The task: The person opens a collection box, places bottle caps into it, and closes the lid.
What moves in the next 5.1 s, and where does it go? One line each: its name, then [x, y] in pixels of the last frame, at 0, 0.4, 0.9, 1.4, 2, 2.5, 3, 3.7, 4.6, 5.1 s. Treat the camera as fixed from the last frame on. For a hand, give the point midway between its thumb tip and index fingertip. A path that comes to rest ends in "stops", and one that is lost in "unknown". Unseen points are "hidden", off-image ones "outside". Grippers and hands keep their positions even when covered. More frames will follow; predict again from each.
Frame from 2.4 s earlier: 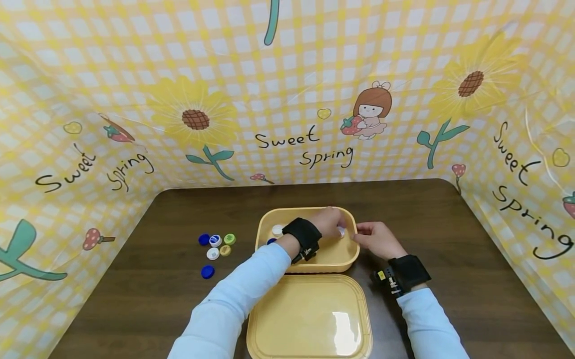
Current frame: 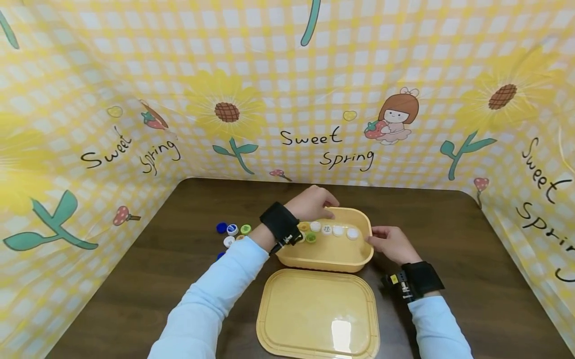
dark blue bottle cap: [221, 228] [221, 228] [221, 228] [221, 228] [222, 226] [222, 226] [222, 225] [223, 223] [220, 210] [247, 205]
left hand: [327, 211] [295, 204] [261, 206] [232, 213] [212, 222] [213, 225] [216, 226] [217, 226] [216, 212] [243, 207]

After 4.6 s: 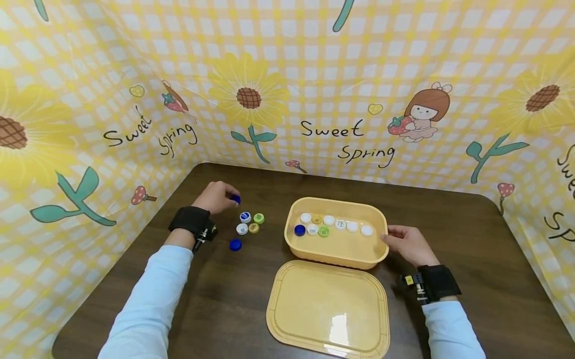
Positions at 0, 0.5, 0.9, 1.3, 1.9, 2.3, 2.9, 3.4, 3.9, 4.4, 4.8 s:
dark blue bottle cap: [235, 198] [263, 195] [282, 196] [300, 197] [328, 204] [341, 212] [358, 221] [364, 233] [368, 236] stops
left hand: [231, 199] [259, 196] [278, 197] [295, 199] [323, 206] [334, 214] [351, 225] [355, 236] [359, 238] stops

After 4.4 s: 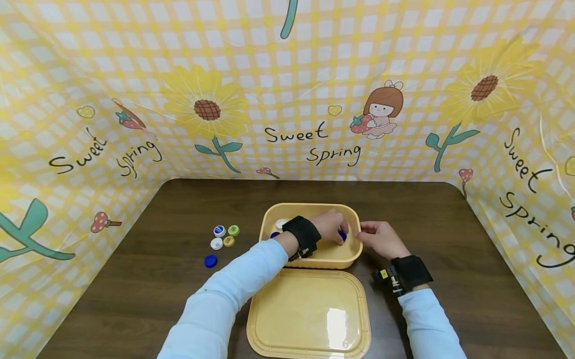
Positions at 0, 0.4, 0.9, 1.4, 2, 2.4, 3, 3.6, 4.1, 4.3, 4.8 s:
left hand: [334, 239] [336, 239] [336, 237] [332, 232] [324, 225] [308, 216] [274, 213] [240, 218] [219, 237] [213, 240] [206, 253]

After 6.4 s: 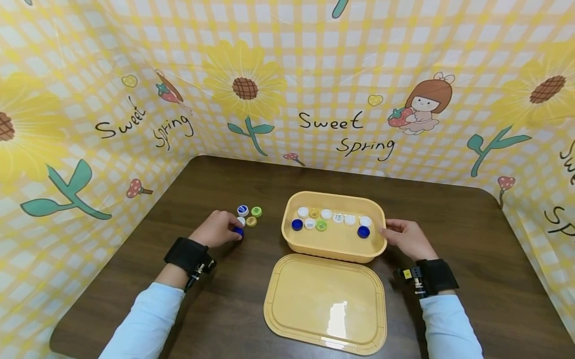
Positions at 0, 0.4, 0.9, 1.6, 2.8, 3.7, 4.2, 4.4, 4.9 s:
dark blue bottle cap: [238, 232] [247, 222] [264, 208] [305, 203] [347, 215] [351, 230] stops
left hand: [235, 232] [243, 224] [261, 211] [301, 206] [340, 219] [343, 234] stops

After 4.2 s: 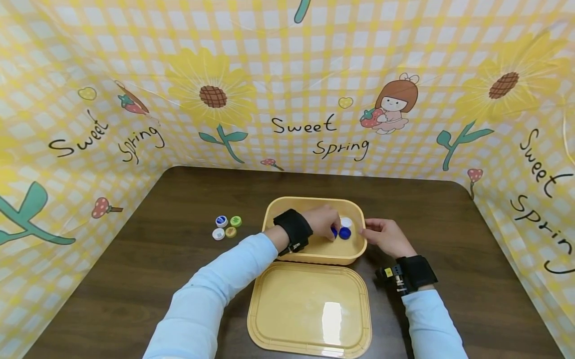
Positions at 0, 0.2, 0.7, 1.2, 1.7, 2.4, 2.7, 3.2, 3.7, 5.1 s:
left hand: [323, 237] [325, 236] [325, 235] [325, 236] [325, 236] [324, 225] [315, 216] [284, 211] [245, 214] [217, 231]

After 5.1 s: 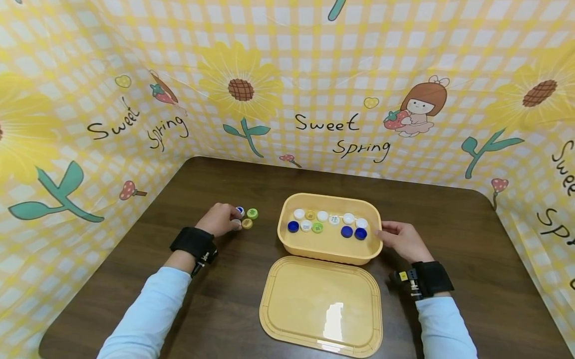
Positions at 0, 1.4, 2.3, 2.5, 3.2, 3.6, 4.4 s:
white bottle cap with gray print: [236, 223] [238, 220] [259, 204] [268, 202] [297, 203] [316, 206] [338, 215]
left hand: [234, 222] [236, 220] [258, 205] [267, 204] [296, 206] [313, 210] [334, 219]

